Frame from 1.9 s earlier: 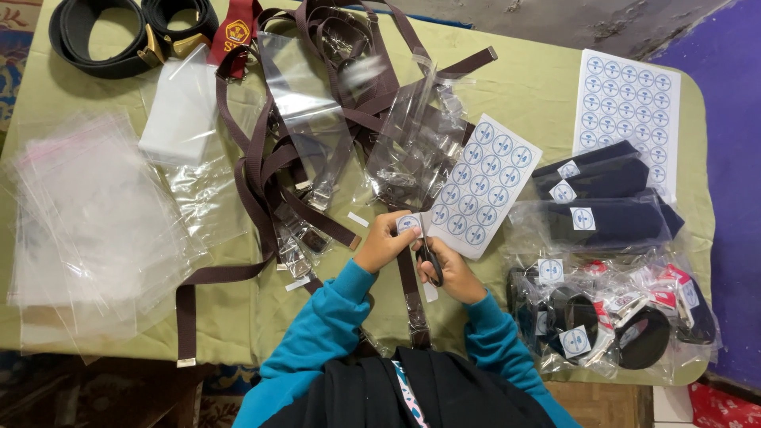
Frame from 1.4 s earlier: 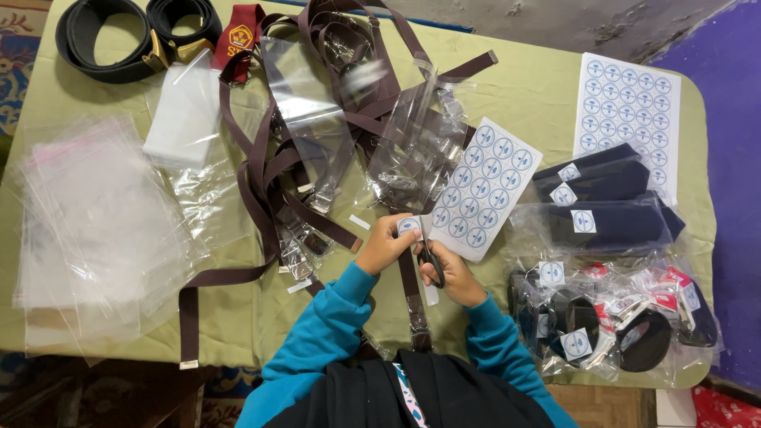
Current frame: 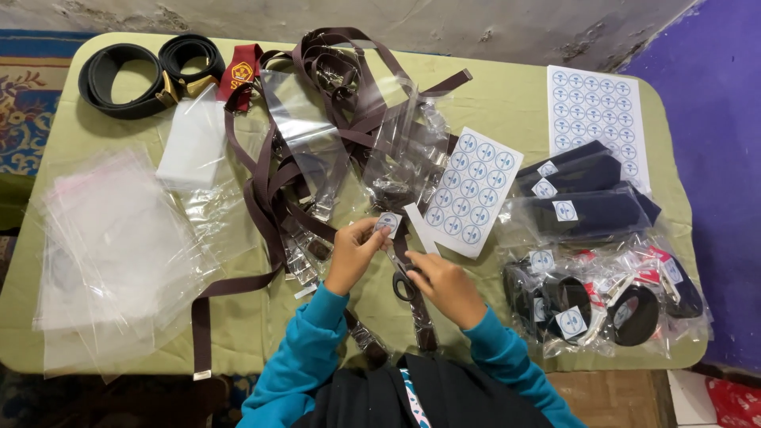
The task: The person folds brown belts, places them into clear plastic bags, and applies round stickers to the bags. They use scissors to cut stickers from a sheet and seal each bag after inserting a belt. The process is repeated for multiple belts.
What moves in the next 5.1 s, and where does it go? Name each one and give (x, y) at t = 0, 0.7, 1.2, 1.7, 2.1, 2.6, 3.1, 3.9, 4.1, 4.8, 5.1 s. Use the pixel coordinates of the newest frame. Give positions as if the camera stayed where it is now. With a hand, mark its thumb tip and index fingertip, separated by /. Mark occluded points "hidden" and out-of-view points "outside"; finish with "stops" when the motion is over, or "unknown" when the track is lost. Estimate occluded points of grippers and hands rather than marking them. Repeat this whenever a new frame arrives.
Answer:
cut-out round logo sticker: (388, 224) (465, 239) (468, 116) (433, 95) (443, 90) (460, 96) (449, 103) (433, 152) (432, 167) (399, 187) (388, 184)
clear bag with rolled brown belt: (401, 163) (401, 163) (401, 163) (403, 165) (392, 172) (384, 175) (380, 167) (377, 171) (383, 185) (402, 201) (396, 200)
left hand: (389, 228)/(391, 222) (377, 241)/(363, 225) (380, 217)/(360, 208) (391, 214)/(362, 210) (355, 199)/(357, 194) (375, 204)/(352, 190) (368, 206)/(361, 168) (368, 209)/(373, 167) (374, 216)/(379, 169) (395, 223)/(396, 194) (394, 219)/(394, 194)
right hand: (408, 273)/(405, 255) (457, 235)/(458, 228) (472, 111)/(474, 107) (438, 84)/(439, 84) (447, 84)/(446, 82) (465, 94)/(465, 90) (456, 107)/(451, 103) (441, 149)/(433, 147) (439, 153)/(429, 148) (439, 192)/(403, 188) (427, 195)/(395, 186)

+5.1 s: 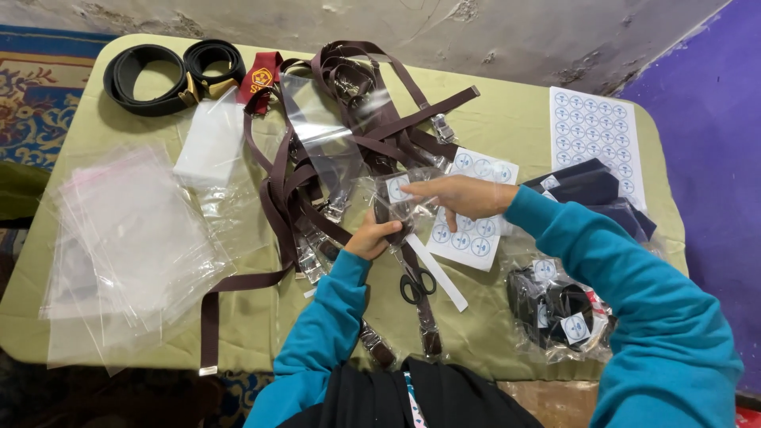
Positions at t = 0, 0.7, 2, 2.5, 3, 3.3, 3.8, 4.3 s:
cut-out round logo sticker: (400, 189) (386, 191) (388, 183) (389, 191) (388, 192) (386, 194) (358, 186) (349, 185)
clear bag with rolled brown belt: (407, 204) (403, 209) (405, 205) (404, 206) (404, 207) (406, 207) (388, 180) (377, 176)
left hand: (404, 223)/(404, 199) (373, 195)/(411, 189) (363, 188)/(397, 184) (372, 190)/(400, 186) (380, 189)/(404, 189) (379, 191)/(400, 189) (353, 188)/(375, 171) (341, 185)/(363, 167)
right hand: (436, 201)/(406, 191) (426, 210)/(384, 190) (426, 212)/(391, 181) (433, 205)/(396, 186) (427, 219)/(391, 192) (427, 213)/(392, 192) (528, 121)/(515, 94) (401, 212)/(406, 182)

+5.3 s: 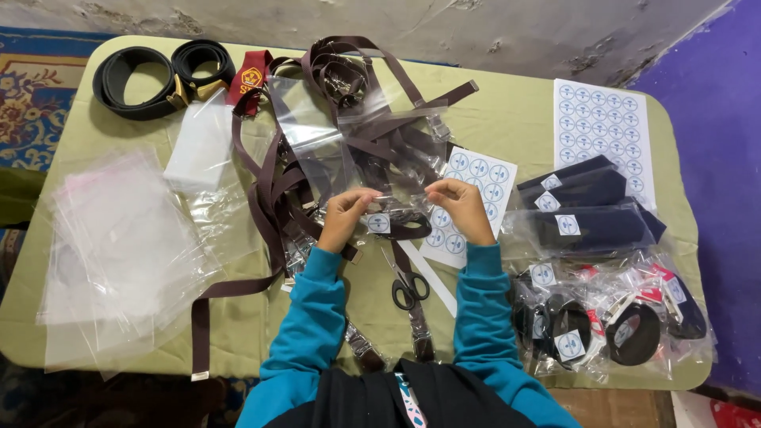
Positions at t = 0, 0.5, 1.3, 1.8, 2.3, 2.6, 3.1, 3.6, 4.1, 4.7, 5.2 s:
cut-out round logo sticker: (378, 222) (378, 222) (374, 221) (376, 226) (380, 211) (378, 215) (396, 235) (602, 276) stops
long white paper strip: (430, 276) (430, 276) (430, 276) (430, 276) (430, 276) (430, 276) (430, 276) (430, 276) (430, 276) (420, 269) (421, 260)
clear bag with rolled brown belt: (396, 184) (389, 186) (393, 195) (400, 218) (402, 208) (401, 218) (421, 241) (617, 301) (609, 305) stops
brown belt with silver buckle: hidden hidden hidden hidden hidden hidden hidden hidden hidden (296, 201) (272, 200)
left hand: (374, 196)/(380, 196) (361, 190)/(342, 183) (357, 196)/(360, 193) (346, 193)/(361, 192) (385, 224)/(383, 194) (381, 227)/(385, 198) (375, 231)/(396, 208) (317, 201)/(332, 187) (309, 202)/(323, 185) (337, 202)/(324, 187) (287, 201)/(249, 186)
right hand: (424, 195)/(426, 187) (437, 189)/(429, 188) (432, 195)/(429, 192) (447, 189)/(438, 185) (461, 185)/(458, 167) (439, 223)/(463, 189) (454, 262)/(468, 230) (640, 339)/(667, 327) (616, 335)/(651, 328) (432, 295)/(428, 275) (405, 283)/(402, 271)

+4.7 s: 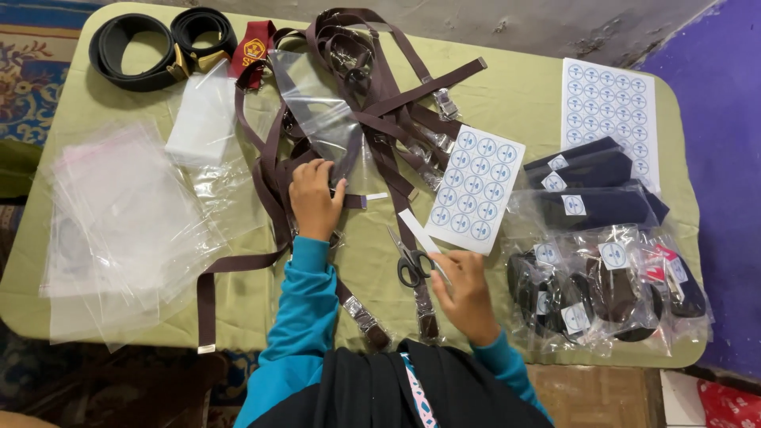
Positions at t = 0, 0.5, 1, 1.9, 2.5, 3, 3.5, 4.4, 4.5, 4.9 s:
black-handled scissors: (410, 263) (409, 259) (438, 246) stops
long white paper strip: (427, 246) (423, 236) (466, 238) stops
brown belt with silver buckle: (300, 178) (276, 177) (302, 197) (455, 229) (454, 299) (413, 232) (464, 236) (430, 246) (429, 246) (409, 225)
left hand: (341, 180)/(329, 165) (290, 178)/(253, 162) (331, 244)/(318, 189) (378, 299)/(396, 292) (264, 106)/(274, 85) (228, 98)/(235, 78) (340, 95)/(306, 45) (411, 247)/(465, 256) (402, 216)/(438, 219) (417, 228)/(424, 205)
right hand: (436, 273)/(433, 254) (409, 262)/(406, 250) (414, 263)/(407, 254) (552, 307)/(545, 282) outside unknown

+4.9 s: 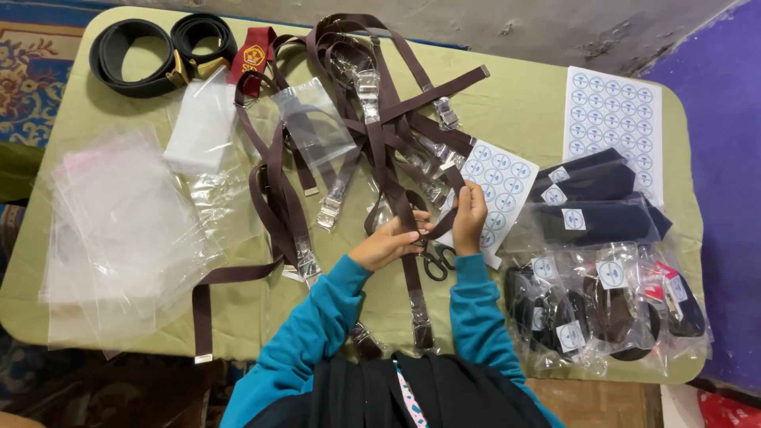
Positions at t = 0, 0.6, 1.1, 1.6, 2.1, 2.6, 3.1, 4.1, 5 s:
brown belt with silver buckle: (413, 232) (413, 222) (413, 223) (413, 224) (406, 219) (401, 229) (409, 278) (428, 230) (409, 162)
left hand: (420, 235)/(428, 212) (418, 231)/(427, 214) (417, 230)/(426, 215) (417, 234)/(426, 216) (407, 220)/(417, 205) (412, 223)/(408, 214) (418, 294)/(434, 288) (416, 167)/(425, 173) unknown
right hand: (466, 188)/(457, 184) (465, 188)/(449, 186) (465, 190)/(450, 188) (466, 186)/(450, 184) (445, 206)/(444, 199) (415, 262)/(414, 254) (453, 319)/(451, 316) (444, 321)/(423, 301) (481, 379)/(466, 391)

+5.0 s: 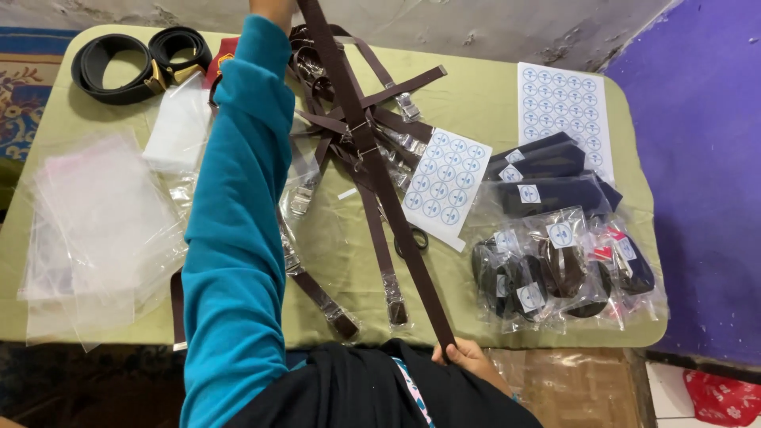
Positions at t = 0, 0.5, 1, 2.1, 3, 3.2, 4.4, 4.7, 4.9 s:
brown belt with silver buckle: (367, 149) (366, 178) (357, 188) (374, 162) (366, 166) (366, 166) (367, 171) stops
right hand: (447, 346)/(435, 361) (446, 380)/(435, 366) (416, 272)/(395, 258) (390, 179)/(380, 173) (384, 181)/(357, 161) (381, 172)/(362, 161) (375, 178)/(372, 174) (376, 178)/(370, 168) (385, 179)/(378, 174)

